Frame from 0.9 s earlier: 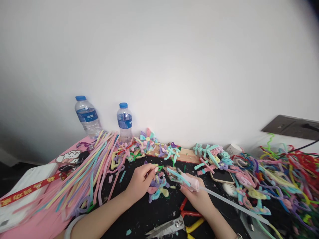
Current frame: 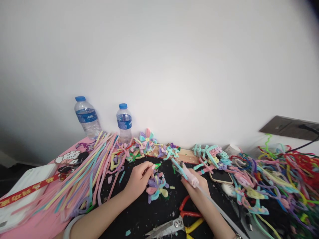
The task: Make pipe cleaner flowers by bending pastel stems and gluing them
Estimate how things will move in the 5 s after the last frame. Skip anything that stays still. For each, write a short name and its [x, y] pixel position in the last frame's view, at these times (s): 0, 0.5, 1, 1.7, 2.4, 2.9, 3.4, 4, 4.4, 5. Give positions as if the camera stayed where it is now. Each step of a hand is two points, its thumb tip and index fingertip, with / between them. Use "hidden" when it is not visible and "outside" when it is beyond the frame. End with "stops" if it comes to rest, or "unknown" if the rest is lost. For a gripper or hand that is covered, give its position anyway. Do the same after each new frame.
small green pipe cleaner leaf: [158, 165] [156, 164] [167, 187] [165, 186] [168, 180] [177, 171] [181, 169] [178, 170] [176, 172] [171, 178]
left hand: [153, 166]/[152, 176] [152, 165]/[152, 174] [161, 184]/[163, 190] [162, 183]/[163, 189] [154, 171]/[157, 173] [151, 168]/[147, 165] [160, 176]/[160, 164] [161, 183]/[161, 166] [163, 182]/[162, 170] [165, 185]/[164, 174]
right hand: [184, 177]/[184, 177] [192, 175]/[192, 164] [184, 179]/[178, 177] [172, 185]/[169, 190] [175, 180]/[173, 183] [182, 172]/[181, 172] [185, 170]/[184, 169] [182, 171]/[183, 172] [181, 174]/[180, 174] [176, 178]/[175, 179]

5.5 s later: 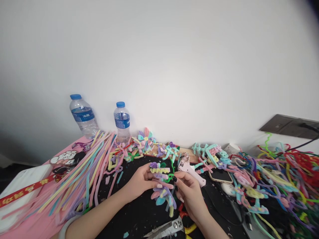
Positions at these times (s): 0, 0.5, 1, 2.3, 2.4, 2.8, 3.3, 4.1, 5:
small green pipe cleaner leaf: [170, 177] [169, 182] [169, 184] [169, 184] [169, 185] [169, 185] [168, 184] [171, 178] [170, 182]
pastel pipe cleaner flower ornament: [162, 187] [163, 190] [163, 191] [163, 191] [163, 191] [163, 191] [162, 191] [149, 175] [148, 178]
left hand: [163, 185]/[163, 172] [162, 187]/[162, 173] [163, 189]/[162, 175] [163, 188]/[162, 175] [163, 189]/[163, 175] [162, 189]/[163, 175] [162, 187]/[163, 174] [152, 167]/[152, 164] [153, 170]/[153, 169]
right hand: [175, 177]/[175, 178] [173, 179]/[172, 180] [172, 180]/[171, 183] [172, 180]/[169, 181] [172, 180]/[170, 182] [171, 181]/[172, 182] [171, 181]/[173, 182] [175, 177]/[175, 175] [175, 179]/[174, 176]

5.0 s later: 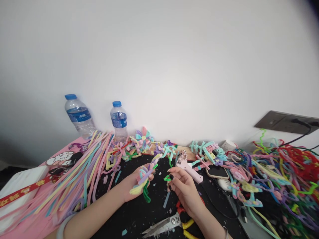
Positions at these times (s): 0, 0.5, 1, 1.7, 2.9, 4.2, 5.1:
pastel pipe cleaner flower ornament: [146, 176] [146, 175] [146, 175] [146, 171] [151, 179] [153, 186] [152, 185]
left hand: [151, 168]/[150, 167] [151, 167]/[152, 167] [147, 167]/[153, 171] [150, 171]/[152, 165] [155, 172]/[157, 171] [160, 183]/[162, 181] [159, 182]/[158, 196]
right hand: [172, 176]/[171, 173] [170, 178]/[168, 175] [171, 177]/[169, 174] [173, 175]/[171, 175] [167, 184]/[169, 186] [167, 182]/[169, 183] [167, 181]/[169, 183]

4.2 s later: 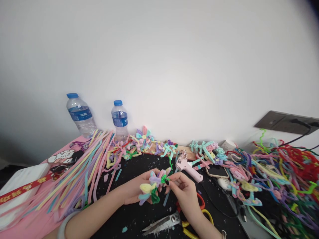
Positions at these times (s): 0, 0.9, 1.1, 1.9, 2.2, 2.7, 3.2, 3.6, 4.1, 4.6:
small green pipe cleaner leaf: [164, 179] [164, 177] [164, 179] [163, 181] [163, 176] [160, 168] [159, 165] [159, 166] [159, 166] hidden
pastel pipe cleaner flower ornament: [153, 185] [153, 183] [151, 185] [151, 191] [151, 183] [150, 177] [150, 176] [150, 176] [150, 177] [152, 169]
left hand: [161, 182]/[163, 180] [159, 180]/[158, 194] [160, 181]/[161, 193] [164, 185]/[165, 186] [160, 176]/[164, 188] [153, 173]/[160, 181] [153, 172]/[159, 179] [154, 174]/[159, 180] [153, 172]/[160, 177] [152, 163]/[153, 156]
right hand: [168, 180]/[169, 181] [168, 180]/[169, 181] [168, 180]/[169, 181] [167, 182]/[167, 183] [173, 180]/[172, 174] [168, 187]/[160, 175] [166, 187]/[159, 172] [165, 189]/[160, 172] [164, 189]/[159, 172] [175, 181]/[170, 170]

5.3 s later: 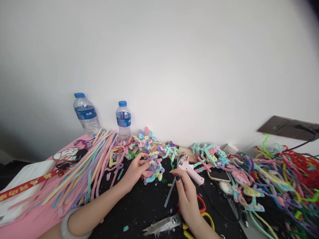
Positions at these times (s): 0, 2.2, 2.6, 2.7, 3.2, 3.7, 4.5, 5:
pastel pipe cleaner flower ornament: [154, 169] [153, 181] [153, 181] [153, 181] [153, 181] [153, 181] [153, 181] [155, 182]
pale yellow pipe cleaner: hidden hidden [102, 162] [102, 150] [149, 178] [167, 185] [179, 187] [185, 190]
right hand: [179, 178]/[172, 174] [178, 177]/[172, 179] [177, 176]/[172, 179] [177, 176]/[171, 180] [165, 192]/[167, 188] [171, 188]/[176, 201] [175, 181]/[180, 194] [178, 176]/[181, 191]

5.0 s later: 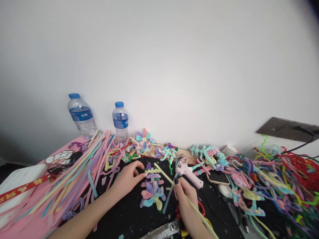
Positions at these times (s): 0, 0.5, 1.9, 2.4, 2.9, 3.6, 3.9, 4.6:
pastel pipe cleaner flower ornament: [153, 187] [154, 189] [153, 168] stops
pale yellow pipe cleaner: [183, 195] [184, 195] [180, 206] [181, 205] [179, 213] [194, 211] [187, 210] [181, 211]
left hand: [145, 173]/[144, 170] [146, 174]/[145, 171] [149, 177]/[142, 185] [150, 178]/[142, 187] [150, 182]/[143, 192] [155, 184]/[155, 189] [159, 179]/[162, 179] [154, 177]/[154, 183]
right hand: [176, 180]/[179, 196] [176, 181]/[179, 196] [165, 192]/[171, 204] [166, 192]/[171, 205] [163, 197]/[170, 209] [168, 187]/[170, 208] [169, 188]/[170, 205] [166, 192]/[169, 207]

